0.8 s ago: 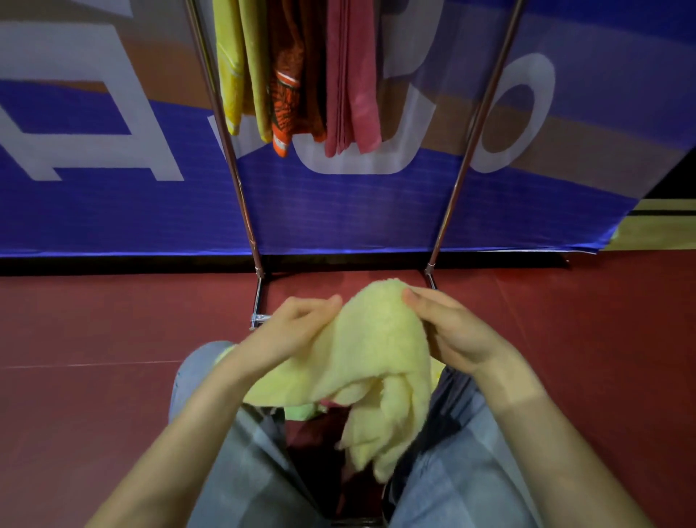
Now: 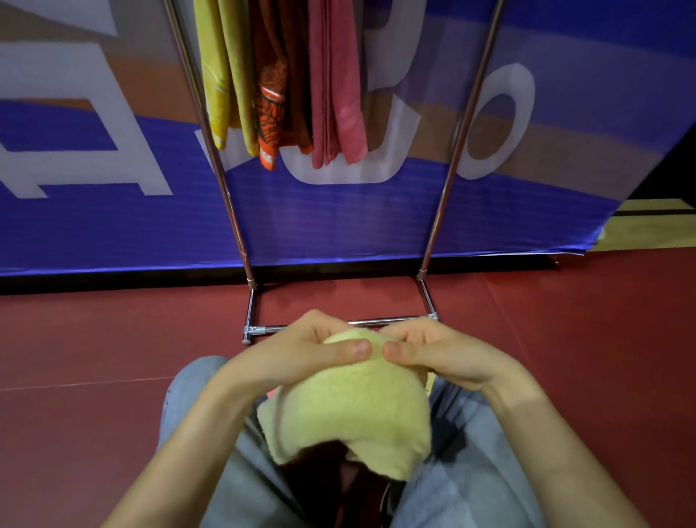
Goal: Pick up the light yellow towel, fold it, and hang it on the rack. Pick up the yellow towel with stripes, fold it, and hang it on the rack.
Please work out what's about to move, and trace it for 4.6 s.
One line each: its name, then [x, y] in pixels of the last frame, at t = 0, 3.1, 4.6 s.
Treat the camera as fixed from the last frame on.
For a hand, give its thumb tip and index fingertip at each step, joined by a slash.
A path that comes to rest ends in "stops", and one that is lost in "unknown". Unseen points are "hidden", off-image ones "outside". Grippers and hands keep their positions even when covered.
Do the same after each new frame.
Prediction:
light yellow towel: [353, 403] [378, 55] [378, 55]

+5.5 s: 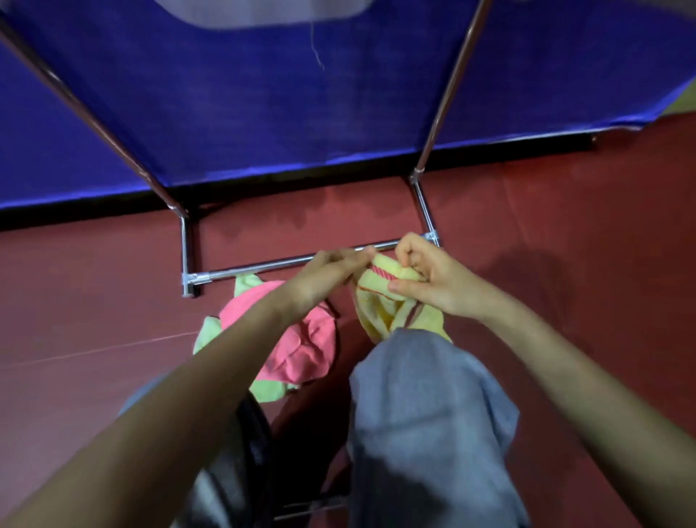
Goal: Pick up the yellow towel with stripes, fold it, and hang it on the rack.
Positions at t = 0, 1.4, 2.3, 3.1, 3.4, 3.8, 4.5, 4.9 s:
yellow towel with stripes: [394, 303] outside outside outside outside outside outside outside
left hand: [383, 247]/[381, 273] outside unknown

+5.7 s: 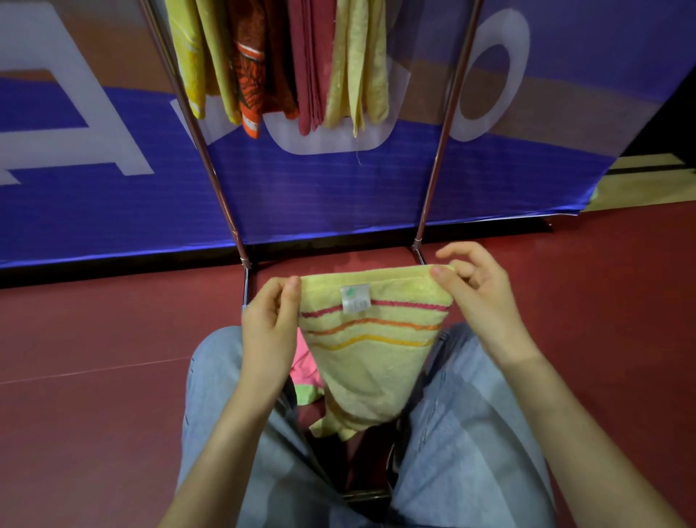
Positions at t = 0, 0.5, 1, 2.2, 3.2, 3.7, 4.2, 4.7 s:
yellow towel with stripes: [368, 348] [358, 273] [353, 308] [350, 336] [338, 331] [361, 364] [356, 371] [340, 350]
left hand: [295, 276]/[299, 305] [259, 162]/[265, 200] [322, 235]/[334, 261] [324, 273]/[330, 271] [353, 240]/[346, 249] [350, 301]/[350, 308] [379, 300]/[363, 331] [310, 291]/[291, 314]
right hand: [423, 264]/[435, 257] [440, 142]/[454, 126] [386, 235]/[400, 235] [365, 278]/[368, 284] [347, 332]/[339, 319] [351, 330]/[354, 339] [360, 338]/[355, 343] [393, 327]/[394, 340]

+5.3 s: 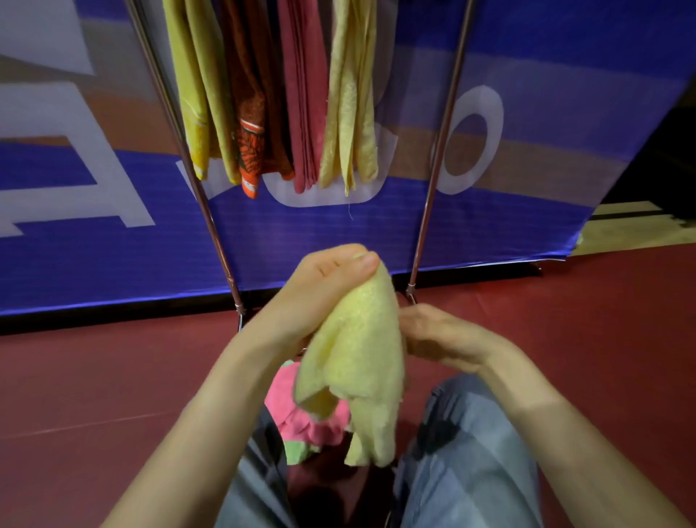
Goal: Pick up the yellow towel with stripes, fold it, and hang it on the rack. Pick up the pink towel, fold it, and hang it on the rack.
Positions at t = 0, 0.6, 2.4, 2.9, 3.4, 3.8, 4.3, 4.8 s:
yellow towel with stripes: [359, 348] [399, 244] outside [388, 5] [344, 113] stops
left hand: [389, 270]/[382, 299] [372, 207]/[400, 234] unknown
right hand: [390, 329]/[363, 350] [417, 223]/[367, 237] outside outside [383, 121]/[378, 120] [326, 320]/[321, 320] [311, 359]/[305, 365] [309, 363]/[304, 370]

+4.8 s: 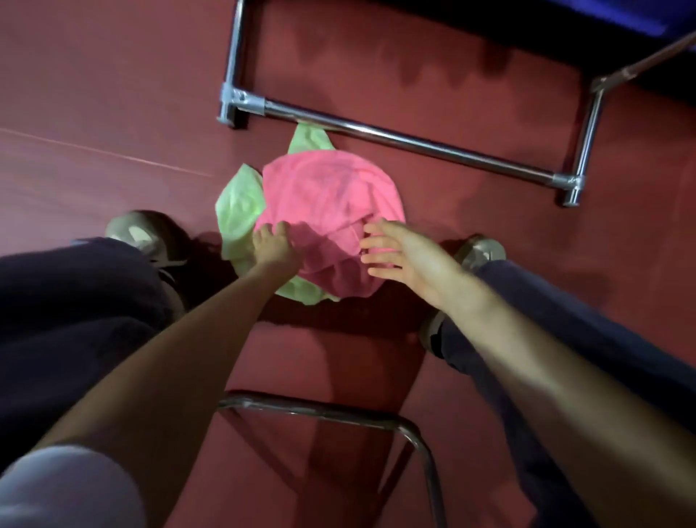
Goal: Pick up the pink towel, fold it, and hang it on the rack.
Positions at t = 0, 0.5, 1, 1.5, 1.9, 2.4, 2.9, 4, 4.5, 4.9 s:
bright pink towel: [329, 221] [337, 226] [392, 377] outside hidden hidden hidden outside outside outside
left hand: [299, 248]/[282, 230] [326, 233]/[313, 240] [501, 244]/[528, 336] unknown
right hand: [374, 221]/[360, 231] [400, 236]/[387, 235] [516, 301]/[450, 284] unknown

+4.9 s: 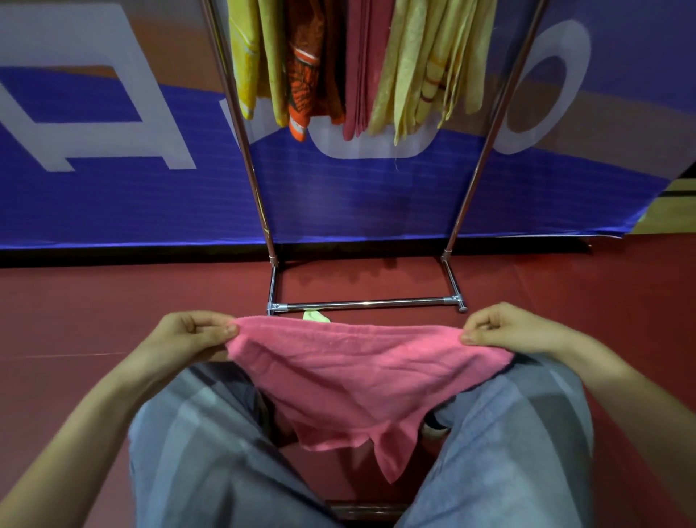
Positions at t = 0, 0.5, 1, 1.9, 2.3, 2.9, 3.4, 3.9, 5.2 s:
bright pink towel: [364, 379] [376, 397] [368, 410] [352, 418] [356, 420] [374, 351] [380, 345] [372, 355] [355, 363]
left hand: [247, 330]/[249, 330] [371, 350]/[374, 336] [368, 364]/[372, 349] [339, 373]/[345, 379] [311, 368]/[322, 375] [300, 276]/[317, 277] [367, 283]/[383, 276] [359, 303]/[367, 288] [374, 254]/[360, 275]
right hand: [458, 341]/[462, 347] [373, 328]/[372, 337] [368, 336]/[368, 347] [370, 394]/[364, 389] [401, 386]/[399, 384] [445, 262]/[445, 262] [383, 275]/[384, 279] [404, 278]/[397, 271] [363, 312]/[352, 307]

